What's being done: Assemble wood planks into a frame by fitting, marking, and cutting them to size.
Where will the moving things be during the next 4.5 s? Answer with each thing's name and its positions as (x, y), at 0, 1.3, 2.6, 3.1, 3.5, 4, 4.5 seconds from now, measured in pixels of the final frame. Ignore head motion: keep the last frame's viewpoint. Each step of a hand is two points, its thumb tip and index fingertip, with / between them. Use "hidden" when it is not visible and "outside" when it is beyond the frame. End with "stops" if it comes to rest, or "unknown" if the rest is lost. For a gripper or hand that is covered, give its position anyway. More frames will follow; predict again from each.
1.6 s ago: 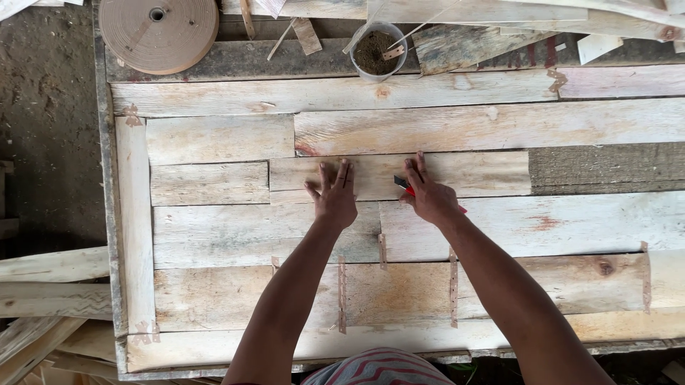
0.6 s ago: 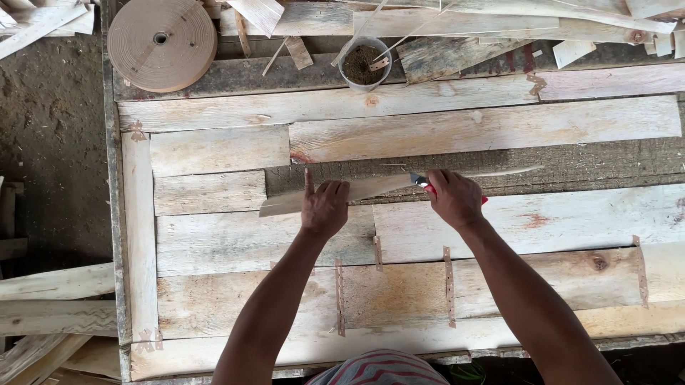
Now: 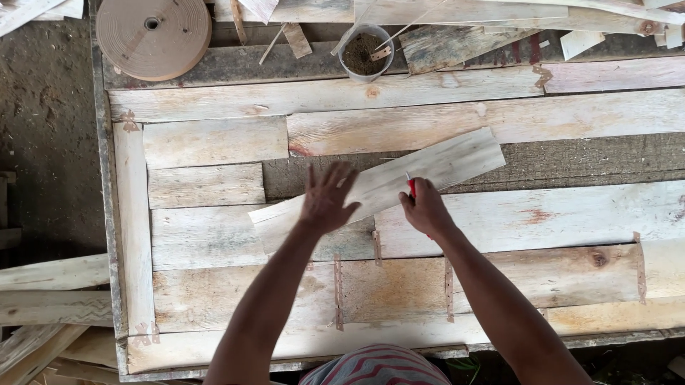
red utility knife: (416, 200) (401, 216) (403, 255) (402, 257) (403, 249) stops
left hand: (360, 203)/(359, 169) (382, 214)/(376, 175) stops
right hand: (402, 196)/(412, 186) (386, 189)/(390, 200) (395, 224)/(396, 232) (395, 231)/(398, 237) (395, 220)/(398, 226) stops

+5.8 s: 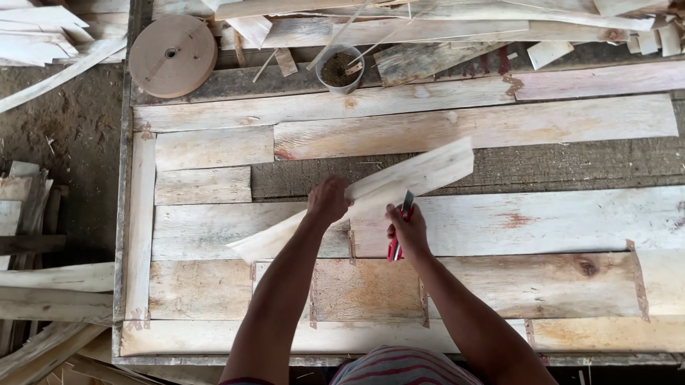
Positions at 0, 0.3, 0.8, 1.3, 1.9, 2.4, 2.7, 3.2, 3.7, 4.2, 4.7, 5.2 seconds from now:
thin wood plank with a knot: (362, 197) (367, 184) (371, 214) (369, 217) (366, 212) (365, 216) (366, 215) (352, 213) (318, 189) stops
red utility knife: (399, 228) (408, 219) (409, 242) (419, 246) (433, 256) (475, 248) (478, 247) (470, 238) (440, 210) (418, 192) (408, 183) (407, 184)
left hand: (351, 202)/(350, 184) (358, 194)/(372, 178) (380, 246)/(374, 206) (375, 243)/(373, 210) (365, 232)/(371, 209) (380, 247)/(377, 208) (381, 246)/(379, 208) (392, 242)/(393, 198) (369, 212)/(372, 182) (389, 195)/(388, 174) (386, 199)/(386, 169) (386, 197)/(384, 169)
right hand: (388, 205)/(396, 211) (440, 191)/(428, 192) (410, 215)/(422, 220) (423, 216)/(431, 227) (430, 225)/(438, 236) (463, 227)/(491, 229) (466, 230)/(495, 229) (462, 219)/(479, 212) (432, 187)/(441, 189) (409, 184)/(413, 189) (399, 172)/(404, 176) (400, 174)/(402, 179)

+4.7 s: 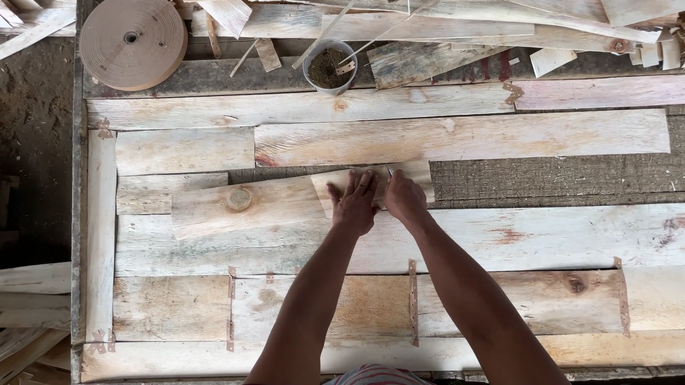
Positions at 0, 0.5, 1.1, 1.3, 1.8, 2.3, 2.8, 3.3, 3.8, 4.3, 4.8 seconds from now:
red utility knife: (400, 192) (398, 193) (406, 218) (408, 222) (398, 191) (396, 190) (397, 191) (402, 209) (439, 209) (438, 216) (422, 227)
left hand: (376, 210)/(377, 178) (377, 208)/(375, 178) (376, 208)/(374, 177) (377, 207)/(374, 176) (376, 207)/(374, 176) (375, 208)/(374, 177) (376, 208)/(374, 177) (376, 207)/(374, 177) (377, 208)/(372, 178) (374, 225)/(368, 180) (364, 228)/(369, 189)
right hand: (391, 181)/(396, 185) (391, 183)/(394, 187) (394, 214)/(400, 218) (398, 218)/(403, 222) (389, 179)/(392, 185) (387, 177)/(391, 182) (385, 182)/(390, 187) (391, 201)/(398, 207) (420, 191)/(431, 191) (422, 198)/(422, 189) (421, 200)/(416, 195)

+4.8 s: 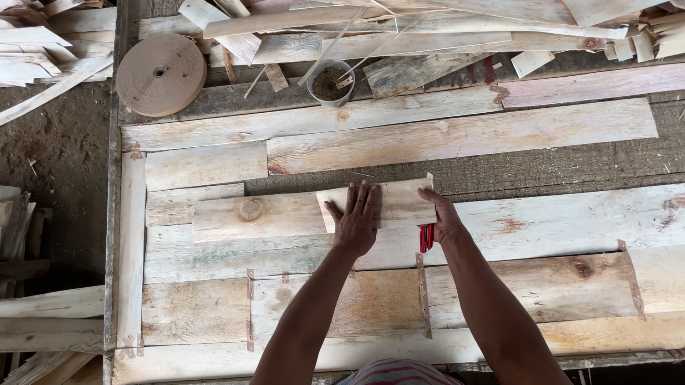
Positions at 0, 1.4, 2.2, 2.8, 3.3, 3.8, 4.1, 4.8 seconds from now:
thin wood plank with a knot: (314, 212) (313, 215) (358, 208) (374, 195) (386, 190) stops
red utility knife: (427, 220) (435, 220) (444, 208) (454, 203) (470, 201) stops
left hand: (372, 226)/(375, 187) (375, 228)/(375, 189) (339, 234)/(320, 196) (345, 226)/(327, 188) (341, 217)/(333, 188) stops
right hand: (424, 194)/(419, 191) (426, 188)/(426, 201) (422, 205)/(420, 186) (418, 210)/(422, 178) (434, 206)/(440, 175) stops

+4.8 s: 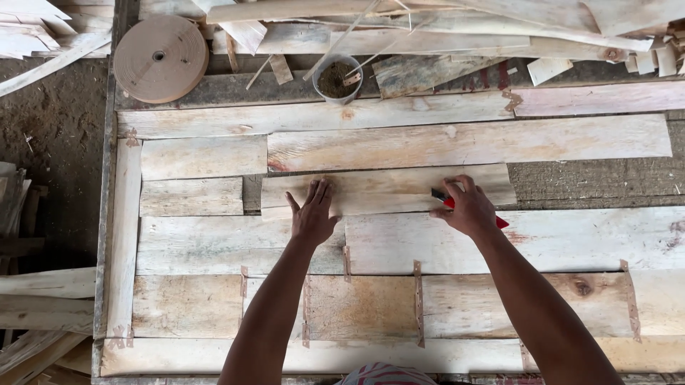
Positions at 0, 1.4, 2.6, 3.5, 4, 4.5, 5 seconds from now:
thin wood plank with a knot: (386, 191) (394, 204) (401, 206) stops
red utility knife: (468, 209) (446, 183) (381, 235) (395, 276) (382, 235) (385, 233) (387, 250)
left hand: (339, 218)/(332, 185) (339, 214)/(332, 196) (355, 245)/(346, 202) stops
right hand: (431, 213)/(445, 183) (427, 189)/(443, 174) (369, 210)/(372, 221) (385, 249)/(388, 259) (370, 214)/(375, 219) (374, 207)/(377, 214) (371, 229)/(377, 238)

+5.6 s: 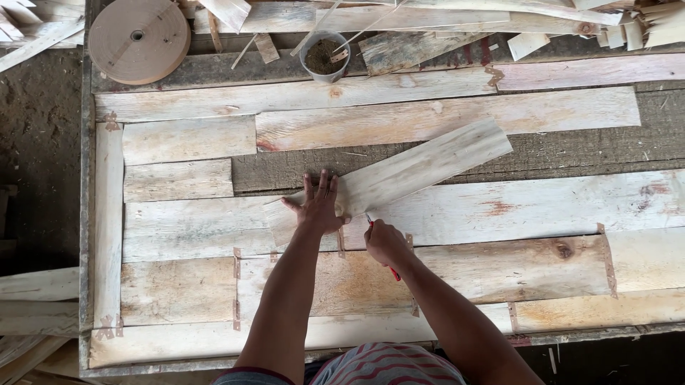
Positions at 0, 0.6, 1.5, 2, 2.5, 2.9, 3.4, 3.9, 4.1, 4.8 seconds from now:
thin wood plank with a knot: (390, 181) (382, 182) (390, 186) (393, 186) (381, 168) (369, 165) (365, 166) (365, 166) (364, 166) (358, 168)
red utility knife: (383, 250) (391, 248) (390, 226) (392, 228) (392, 208) (408, 215) (483, 196) (479, 190) stops
left hand: (346, 220)/(336, 177) (343, 219)/(336, 175) (371, 220)/(358, 177) (375, 227)/(361, 184) (355, 198)/(348, 169) (319, 198)/(337, 167) (340, 188)/(332, 168) (337, 189)/(327, 160) (335, 189)/(325, 159) (328, 190)/(319, 159)
right hand: (371, 227)/(375, 236) (374, 227)/(381, 236) (403, 197)/(399, 202) (400, 200)/(399, 207) (393, 179)/(394, 184) (396, 192)/(398, 198) (476, 173)/(488, 180) (470, 170)/(482, 174) (466, 167)/(481, 172) (462, 175)/(481, 178)

